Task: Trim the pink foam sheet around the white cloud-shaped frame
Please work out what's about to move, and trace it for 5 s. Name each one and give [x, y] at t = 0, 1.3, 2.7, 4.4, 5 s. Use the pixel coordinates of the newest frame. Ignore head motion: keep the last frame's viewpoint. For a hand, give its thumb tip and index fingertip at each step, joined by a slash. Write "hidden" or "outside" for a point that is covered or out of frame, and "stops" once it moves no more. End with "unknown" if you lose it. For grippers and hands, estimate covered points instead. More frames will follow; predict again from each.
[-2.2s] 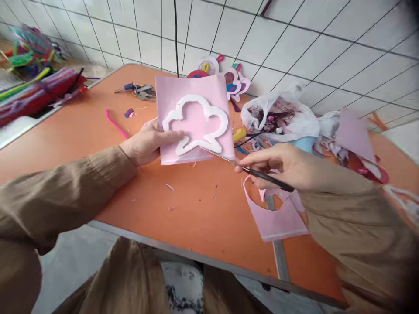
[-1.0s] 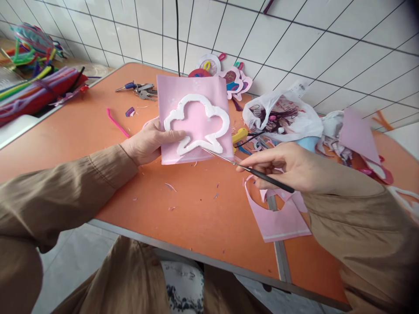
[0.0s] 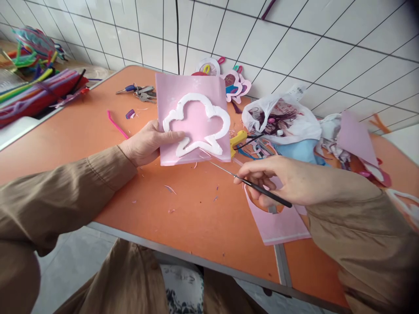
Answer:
pink foam sheet with white cloud-shaped frame: [194, 120] [190, 107] [191, 113] [197, 101] [184, 111]
black-handled scissors: [245, 181] [181, 177] stops
small pointed pink foam scrap: hidden hidden [199, 158] [203, 159] [217, 161]
left hand: [193, 134]/[187, 131] [189, 123]/[185, 121] [196, 133]/[188, 136] [195, 136]/[174, 142] [188, 124]/[183, 126]
right hand: [247, 200]/[237, 187] [195, 161]/[195, 155] [196, 147]/[203, 149] [194, 145]/[209, 161] [227, 155]/[210, 148]

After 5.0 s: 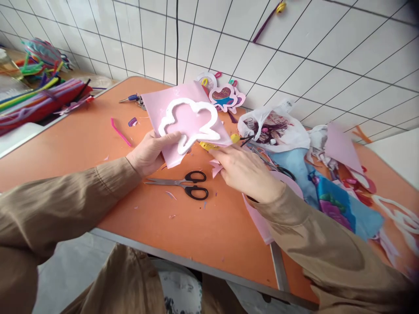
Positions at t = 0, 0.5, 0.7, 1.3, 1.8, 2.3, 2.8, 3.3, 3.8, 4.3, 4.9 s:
pink foam sheet with white cloud-shaped frame: [185, 121] [188, 113] [191, 120] [197, 129] [197, 127] [192, 119] [187, 112] [181, 110] [176, 107] [168, 101] [159, 95]
black-handled scissors: [183, 183] [183, 183] [183, 183] [183, 183] [183, 183] [183, 183] [183, 183] [182, 184] [182, 190] [202, 173] [210, 156]
small pointed pink foam scrap: [215, 167] [206, 183] [207, 182] [207, 182] [207, 182] [207, 182] [245, 194] [241, 191] stops
left hand: [190, 133]/[184, 135] [189, 132]/[185, 135] [192, 134]/[186, 137] [198, 148]/[194, 141] [196, 147]/[192, 145] [194, 142]/[186, 146] [189, 136]/[182, 140] [185, 132]/[180, 136] [183, 127]/[177, 131] [177, 119]/[171, 123] [167, 112]/[162, 115]
right hand: [225, 162]/[208, 155] [197, 168]/[196, 161] [216, 134]/[212, 142] [206, 150]/[214, 150] [204, 150]/[215, 150] [216, 137]/[210, 149] [209, 160]/[229, 175] [199, 188]/[186, 183] [196, 191]/[182, 186] [182, 194]/[192, 173] [215, 152]/[194, 166]

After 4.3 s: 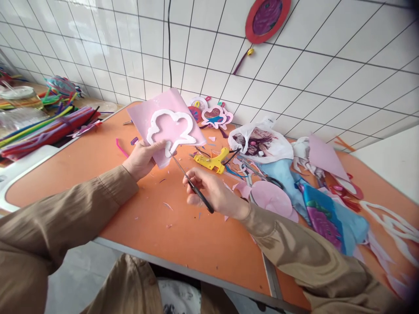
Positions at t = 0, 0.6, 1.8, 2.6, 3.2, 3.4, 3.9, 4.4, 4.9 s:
pink foam sheet with white cloud-shaped frame: [166, 126] [158, 120] [173, 136] [174, 140] [176, 135] [186, 142] [188, 144] stops
black-handled scissors: [191, 184] [197, 170] [205, 163] [201, 165] [224, 160] [226, 147] [218, 152] [223, 149] [228, 146]
left hand: [173, 139]/[169, 142] [165, 133]/[161, 135] [180, 148]/[175, 151] [183, 151]/[176, 150] [181, 148]/[177, 152] [189, 158]/[184, 161] [192, 161]/[185, 163] [190, 161]/[183, 162] [190, 164]/[181, 166]
right hand: [177, 203]/[187, 185] [204, 166]/[189, 179] [205, 166]/[194, 171] [199, 167]/[191, 171] [218, 155]/[213, 157] [220, 146]/[217, 148] [205, 163]/[208, 152] unknown

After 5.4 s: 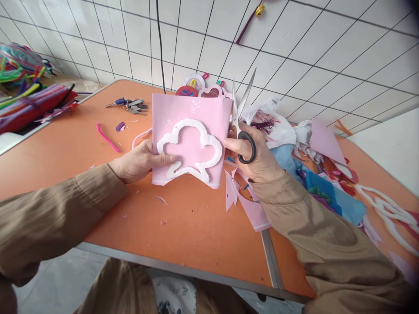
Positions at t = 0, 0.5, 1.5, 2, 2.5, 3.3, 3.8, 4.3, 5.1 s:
pink foam sheet with white cloud-shaped frame: [190, 140] [172, 119] [157, 114] [163, 115] [163, 117] [164, 116] [165, 105] [163, 97] [160, 96]
black-handled scissors: [237, 127] [225, 135] [202, 158] [204, 153] [200, 150] [201, 154] [203, 159] stops
left hand: [185, 160]/[179, 157] [174, 138]/[170, 143] [163, 126]/[160, 133] [176, 132]/[168, 140] [178, 136]/[166, 138] [178, 134]/[168, 141] [172, 130]/[168, 138] [170, 127]/[165, 137] [165, 125]/[160, 134]
right hand: [218, 138]/[221, 136] [224, 132]/[212, 143] [205, 160]/[191, 173] [204, 151]/[189, 163] [196, 147]/[184, 157] [195, 153]/[186, 161] [195, 164]/[188, 165] [194, 170]/[188, 168] [191, 172]/[189, 168]

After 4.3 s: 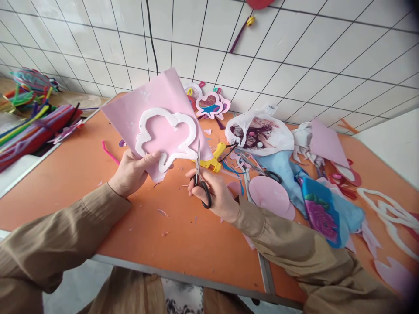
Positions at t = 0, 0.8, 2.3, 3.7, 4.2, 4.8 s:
pink foam sheet with white cloud-shaped frame: [159, 125] [156, 124] [148, 123] [148, 123] [150, 128] [166, 151]
black-handled scissors: [199, 175] [197, 174] [199, 178] [196, 179] [224, 193] [239, 192]
left hand: [166, 152]/[163, 158] [162, 151]/[158, 156] [151, 147]/[148, 150] [149, 149]/[147, 150] [145, 148]/[146, 149] [154, 167]/[156, 161]
right hand: [190, 190]/[187, 182] [188, 189]/[188, 182] [190, 196]/[188, 185] [185, 198]/[189, 189] [230, 221]/[219, 203] [237, 212]/[230, 205]

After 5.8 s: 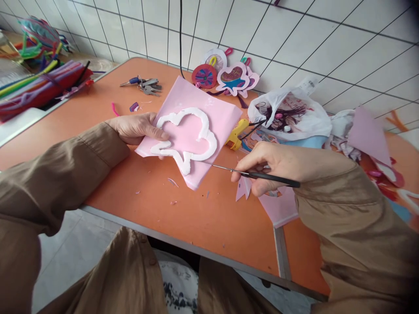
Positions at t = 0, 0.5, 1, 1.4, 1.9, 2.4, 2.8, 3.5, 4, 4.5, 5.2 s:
pink foam sheet with white cloud-shaped frame: [188, 131] [188, 131] [188, 131] [187, 132] [187, 131] [188, 130] [188, 130] [188, 120] [183, 98] [182, 94] [187, 116]
black-handled scissors: [249, 174] [248, 173] [248, 172] [246, 171] [247, 176] [244, 173] [244, 173] [251, 169] [252, 162] [242, 160] [262, 165]
left hand: [175, 140]/[177, 137] [176, 139]/[177, 137] [174, 139]/[174, 140] [174, 139]/[175, 139] [174, 139]/[175, 139] [173, 139]/[176, 138] [173, 140]/[177, 139] [171, 133]/[174, 130] [166, 118]/[166, 124] [165, 117]/[168, 122] [170, 130]/[169, 130]
right hand: [243, 196]/[234, 187] [244, 195]/[234, 185] [242, 198]/[233, 185] [243, 199]/[233, 182] [251, 211]/[238, 187] [249, 205]/[234, 184] [248, 206]/[234, 184] [260, 205]/[241, 182] [257, 197]/[239, 174] [264, 198]/[230, 172] [262, 197]/[252, 178]

